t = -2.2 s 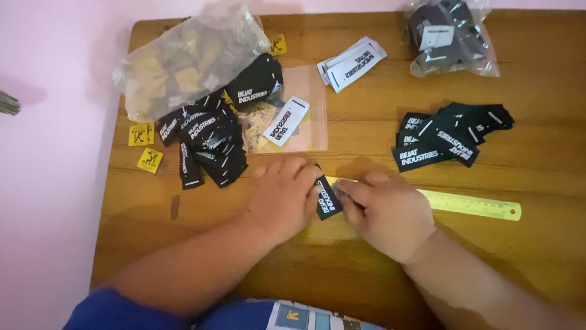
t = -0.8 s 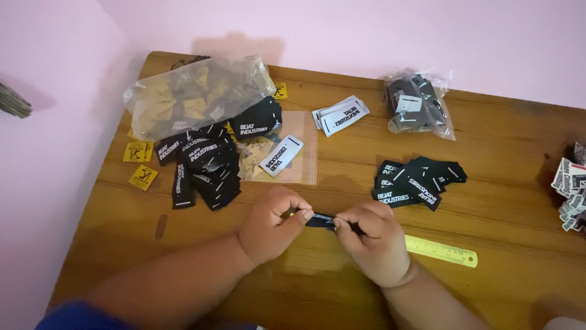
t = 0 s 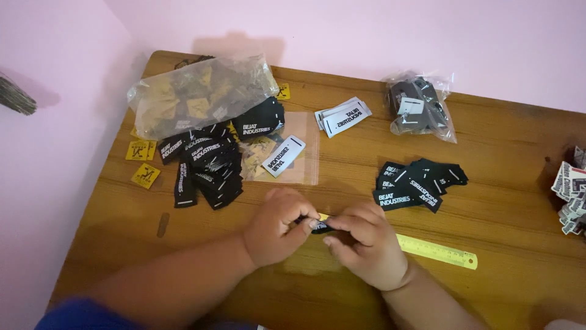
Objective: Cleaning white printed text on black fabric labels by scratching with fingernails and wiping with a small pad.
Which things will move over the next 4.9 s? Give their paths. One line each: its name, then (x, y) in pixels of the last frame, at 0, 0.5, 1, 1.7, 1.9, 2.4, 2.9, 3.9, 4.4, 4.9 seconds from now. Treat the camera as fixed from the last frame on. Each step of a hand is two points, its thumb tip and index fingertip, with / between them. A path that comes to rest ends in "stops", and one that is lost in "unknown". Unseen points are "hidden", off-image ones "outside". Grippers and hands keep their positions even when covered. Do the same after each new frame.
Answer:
left hand: (313, 221)/(315, 223) (321, 233)/(322, 239) (320, 234)/(318, 236) (310, 213)/(308, 219) (311, 212)/(309, 218) (320, 224)/(318, 231) (317, 224)/(315, 227) (321, 236)/(323, 230) (309, 215)/(306, 223) (323, 233)/(327, 224)
right hand: (325, 239)/(330, 224) (322, 235)/(326, 237) (322, 237)/(326, 232) (331, 229)/(328, 229) (335, 225)/(336, 227) (330, 231)/(331, 229) (333, 230)/(333, 224) (330, 230)/(333, 228) (329, 232)/(329, 231) (328, 230)/(327, 235)

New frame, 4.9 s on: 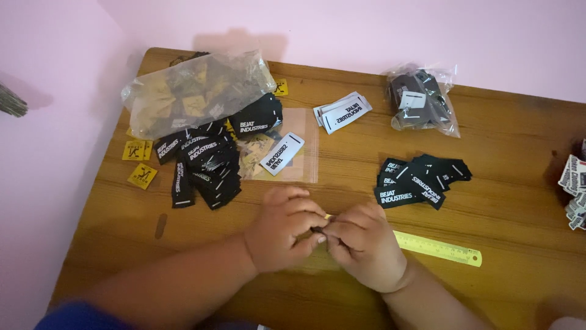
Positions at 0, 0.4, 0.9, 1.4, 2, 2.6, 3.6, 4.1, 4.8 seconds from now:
left hand: (322, 233)/(326, 224) (312, 215)/(314, 217) (313, 213)/(316, 211) (324, 229)/(320, 232) (322, 232)/(320, 233) (303, 206)/(300, 212) (319, 230)/(322, 222) (314, 221)/(310, 226) (322, 234)/(323, 234)
right hand: (328, 230)/(326, 235) (326, 238)/(329, 217) (325, 230)/(330, 230) (327, 232)/(326, 236) (334, 229)/(333, 225) (334, 223)/(335, 225) (328, 229)/(329, 227) (324, 234)/(327, 232) (323, 236)/(324, 233)

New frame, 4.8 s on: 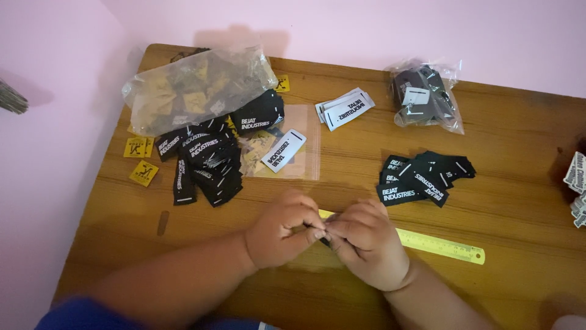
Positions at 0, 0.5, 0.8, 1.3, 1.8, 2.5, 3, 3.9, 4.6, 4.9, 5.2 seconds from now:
black fabric label with white text: (326, 237) (321, 217) (324, 227) (324, 232) (323, 225) (325, 241) (311, 214) (326, 226) (321, 221) (323, 228) (322, 228)
left hand: (324, 233)/(324, 232) (304, 203)/(302, 200) (320, 230)/(328, 222) (324, 234)/(324, 227) (317, 222)/(314, 228) (322, 233)/(322, 234) (293, 195)/(295, 201) (320, 226)/(320, 229) (311, 211)/(307, 221) (313, 219)/(312, 222) (321, 232)/(324, 218)
right hand: (325, 234)/(326, 232) (337, 221)/(339, 220) (329, 230)/(328, 230) (329, 230)/(330, 228) (325, 240)/(326, 225) (326, 235)/(326, 233) (334, 225)/(338, 225) (328, 234)/(331, 235) stops

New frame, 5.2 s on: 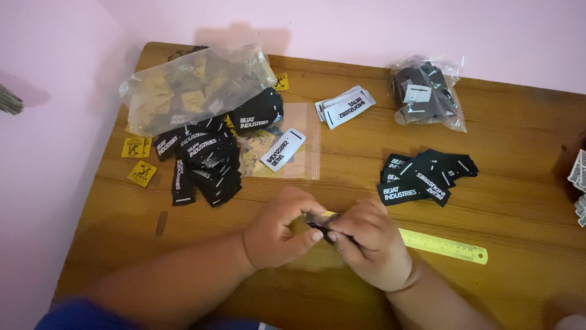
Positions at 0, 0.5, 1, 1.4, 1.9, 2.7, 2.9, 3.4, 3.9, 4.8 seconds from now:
black fabric label with white text: (321, 228) (316, 222) (320, 223) (325, 226) (324, 225) (326, 238) (325, 240) (312, 229) (315, 225) (320, 225)
left hand: (320, 232)/(323, 218) (299, 206)/(302, 205) (316, 229)/(322, 214) (320, 228)/(319, 230) (318, 223)/(311, 233) (324, 242)/(329, 231) (323, 234)/(323, 237) (302, 208)/(305, 209) (319, 231)/(329, 223) (312, 220)/(315, 220)

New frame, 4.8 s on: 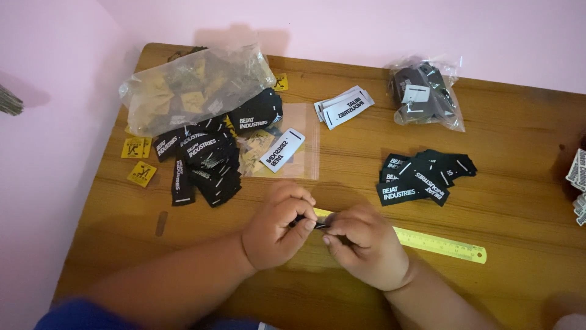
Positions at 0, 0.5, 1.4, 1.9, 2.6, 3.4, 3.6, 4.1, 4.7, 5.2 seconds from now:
black fabric label with white text: (320, 225) (322, 236) (325, 231) (325, 237) (325, 237) (322, 235) (320, 233) (322, 235) (315, 240) (315, 237)
left hand: (311, 220)/(315, 220) (321, 229)/(321, 228) (322, 232)/(321, 232) (321, 233)/(320, 236) (324, 239)/(323, 239) (324, 237)/(321, 238) (324, 237)/(322, 237) (319, 233)/(316, 238) (322, 243)/(324, 241) (324, 244)/(327, 238)

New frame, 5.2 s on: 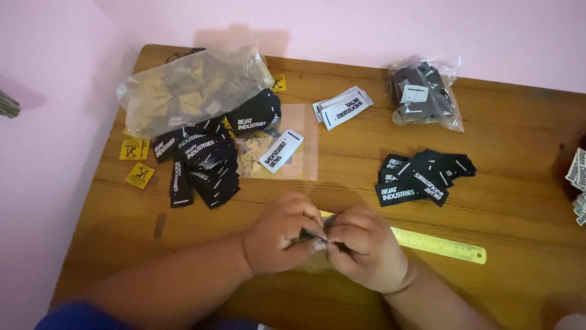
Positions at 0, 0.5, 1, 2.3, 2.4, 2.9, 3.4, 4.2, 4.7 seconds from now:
black fabric label with white text: (313, 237) (309, 243) (308, 243) (326, 233) (325, 231) (320, 233) (324, 232) (325, 223) (318, 230)
left hand: (323, 245)/(325, 239) (315, 245)/(318, 240) (324, 249)/(324, 247) (325, 233)/(323, 230) (323, 231)/(321, 231) (323, 246)/(325, 231) (322, 234)/(316, 237) (314, 222)/(310, 225) (310, 217)/(312, 219)
right hand: (324, 242)/(327, 242) (322, 240)/(321, 238) (323, 233)/(324, 243) (328, 234)/(331, 236) (329, 233)/(333, 234) (327, 235)/(330, 235) (325, 238)/(328, 234) (338, 230)/(334, 222) (328, 236)/(327, 236)

